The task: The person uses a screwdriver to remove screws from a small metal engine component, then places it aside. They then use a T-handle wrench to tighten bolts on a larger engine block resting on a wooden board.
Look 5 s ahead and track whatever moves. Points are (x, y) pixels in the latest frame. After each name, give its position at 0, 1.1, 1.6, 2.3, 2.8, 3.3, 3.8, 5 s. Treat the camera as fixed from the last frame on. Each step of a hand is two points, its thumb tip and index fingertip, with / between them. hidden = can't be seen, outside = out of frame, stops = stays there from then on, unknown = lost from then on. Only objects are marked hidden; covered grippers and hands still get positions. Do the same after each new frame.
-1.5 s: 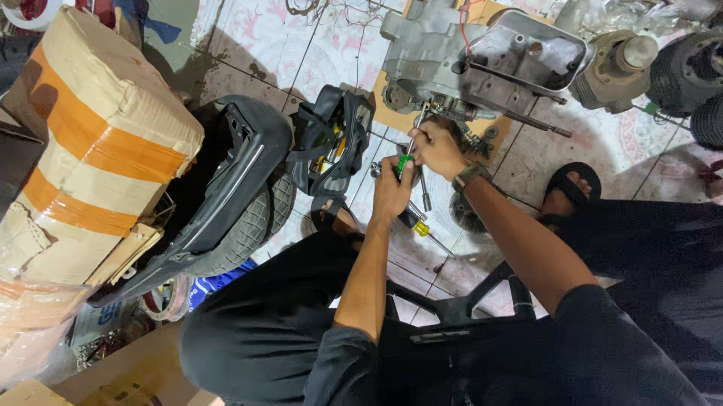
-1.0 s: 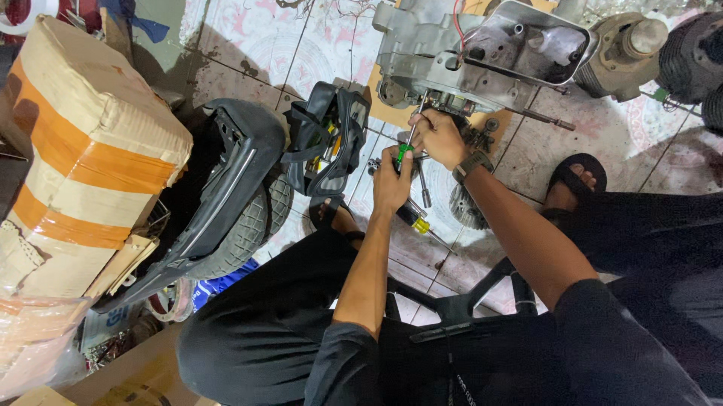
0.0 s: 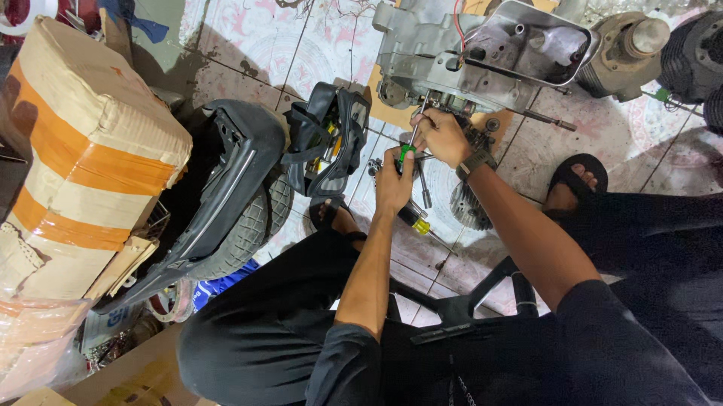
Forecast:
left hand: (409, 156)/(405, 157) (406, 158)/(397, 165) (408, 158)/(400, 169) (405, 162)/(414, 176) (390, 161)/(406, 176) (393, 160)/(402, 169) (391, 162)/(402, 177) (422, 96)/(421, 95)
right hand: (419, 123)/(413, 129) (462, 110)/(473, 123) (460, 102)/(456, 116) (414, 139)/(406, 135) (407, 136)/(403, 136) stops

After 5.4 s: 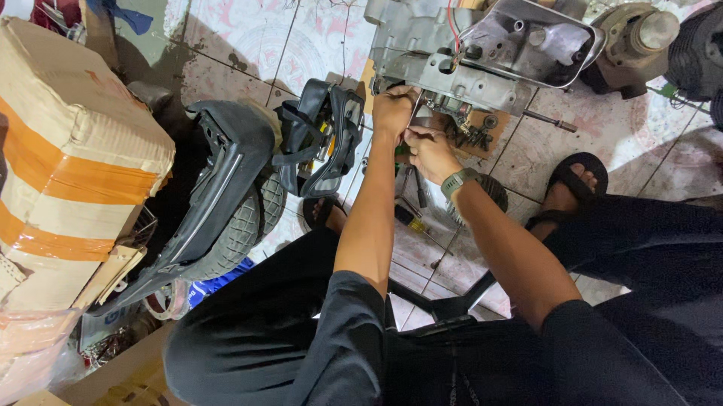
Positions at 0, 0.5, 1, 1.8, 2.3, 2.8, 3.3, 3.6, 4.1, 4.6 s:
green and black handled screwdriver: (403, 144) (402, 147) (402, 149) (405, 145) (408, 192) (437, 202) (426, 214) (435, 194) (443, 168) (444, 162)
left hand: (423, 89)/(423, 88) (425, 90)/(422, 90) (424, 92)/(422, 89) (421, 98)/(422, 92) (419, 140)/(417, 135) (453, 153)/(443, 152) (434, 163)/(426, 163) (413, 148)/(413, 153) (439, 160)/(440, 173) (446, 157)/(445, 172)
right hand: (400, 135)/(400, 134) (398, 135)/(398, 133) (395, 135)/(396, 138) (397, 143)/(393, 138) (403, 190)/(413, 186) (418, 208)/(414, 211) (426, 211)/(422, 208) (433, 190)/(427, 192) (447, 153)/(438, 166) (447, 145)/(439, 153)

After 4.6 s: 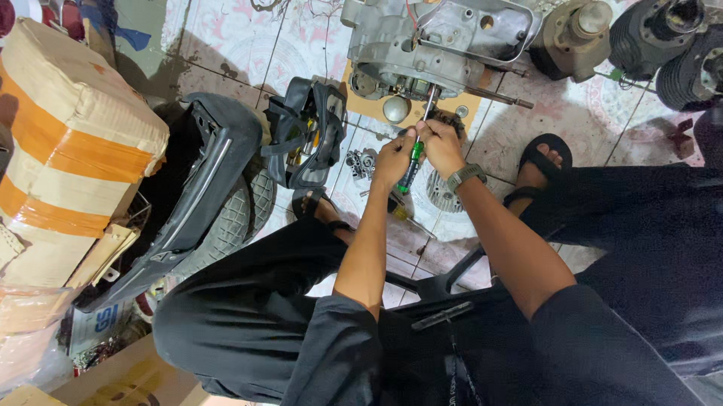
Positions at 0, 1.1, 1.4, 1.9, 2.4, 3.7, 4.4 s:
left hand: (418, 135)/(420, 153) (409, 149)/(414, 166) (403, 151)/(413, 171) (405, 152)/(422, 179) (409, 157)/(413, 170) (395, 159)/(421, 169) (399, 153)/(416, 164)
right hand: (420, 127)/(414, 136) (422, 123)/(414, 131) (421, 120)/(411, 131) (418, 122)/(410, 135) (418, 125)/(406, 129) (412, 125)/(406, 130) (403, 127)/(406, 133)

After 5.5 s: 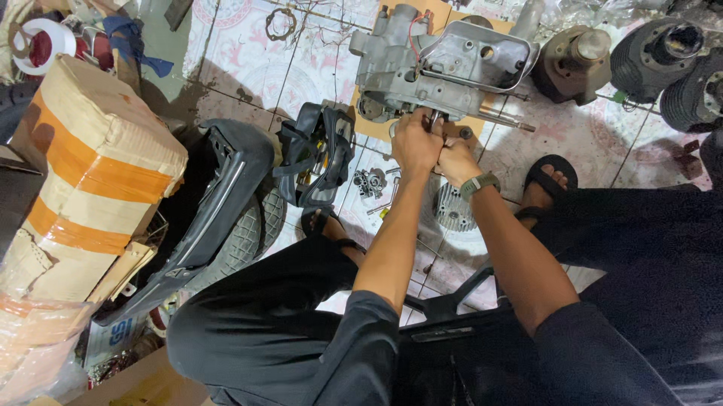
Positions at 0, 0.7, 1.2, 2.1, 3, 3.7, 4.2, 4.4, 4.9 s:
green and black handled screwdriver: (433, 126) hidden hidden hidden (436, 122) (410, 173) (437, 123) (411, 173) (413, 173)

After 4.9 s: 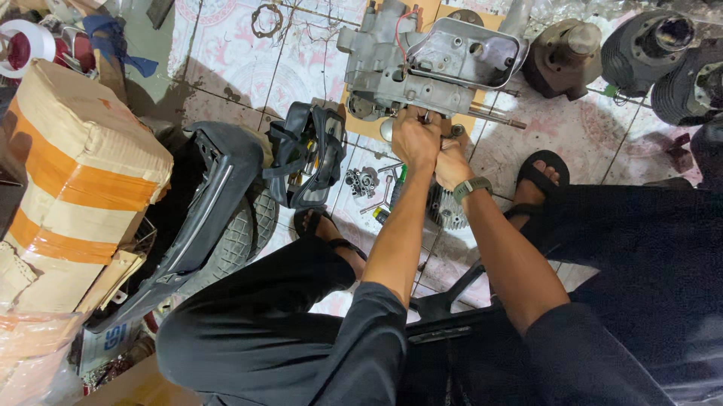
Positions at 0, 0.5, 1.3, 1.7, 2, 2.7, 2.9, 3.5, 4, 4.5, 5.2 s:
green and black handled screwdriver: (403, 171) (421, 130) (421, 205) (447, 196) (455, 190) (420, 183) (400, 178) (366, 138) (363, 135) (369, 126) (354, 139)
left hand: (433, 115)/(425, 118) (428, 120)/(418, 121) (383, 159)/(383, 158) (410, 163)/(408, 166) (417, 175)/(414, 177) (441, 179)/(430, 189) (416, 173)/(414, 183) (371, 122)/(374, 126) (373, 122)/(374, 125) (375, 107)/(375, 111) (361, 148)/(358, 143)
right hand: (415, 137)/(415, 158) (406, 147)/(412, 164) (410, 197)/(412, 198) (430, 184)/(439, 187) (440, 174)/(447, 179) (427, 173)/(422, 168) (439, 147)/(439, 142) (421, 100)/(417, 113) (423, 99)/(424, 114) (424, 95)/(424, 104) (422, 99)/(421, 109)

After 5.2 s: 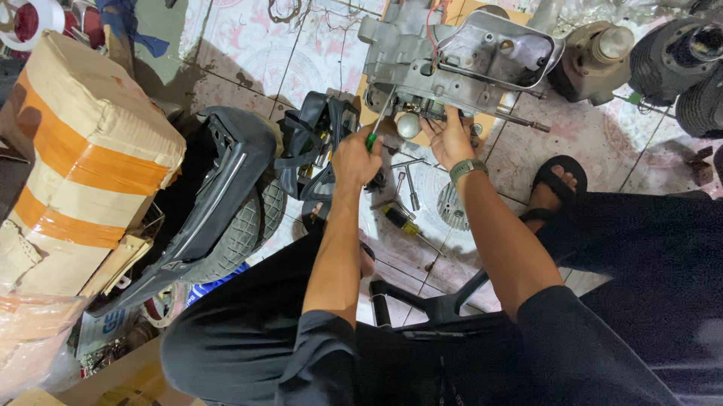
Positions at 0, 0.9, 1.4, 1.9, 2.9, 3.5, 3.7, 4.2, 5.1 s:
green and black handled screwdriver: (373, 135) (377, 114) (379, 105) (372, 112) (399, 126) (406, 110) (408, 108) (405, 111) (399, 44)
round metal stator plate with coils: (428, 108) (430, 110) (430, 109) (430, 113) (440, 129) (443, 127) (444, 127) (445, 126) (440, 120)
left hand: (380, 145)/(376, 140) (374, 141)/(375, 126) (377, 114)/(368, 115) (371, 120)/(366, 117) (416, 120)/(415, 116) (432, 103)/(426, 97) (431, 102)/(427, 96) (430, 100)/(424, 96) (429, 46)/(404, 34)
right hand: (445, 98)/(442, 108) (445, 94)/(441, 108) (446, 96)/(443, 102) (446, 98)/(447, 106) (456, 117)/(461, 130) (452, 114)/(459, 125) (449, 116)/(463, 123) (447, 113)/(463, 116) (448, 118)/(462, 123)

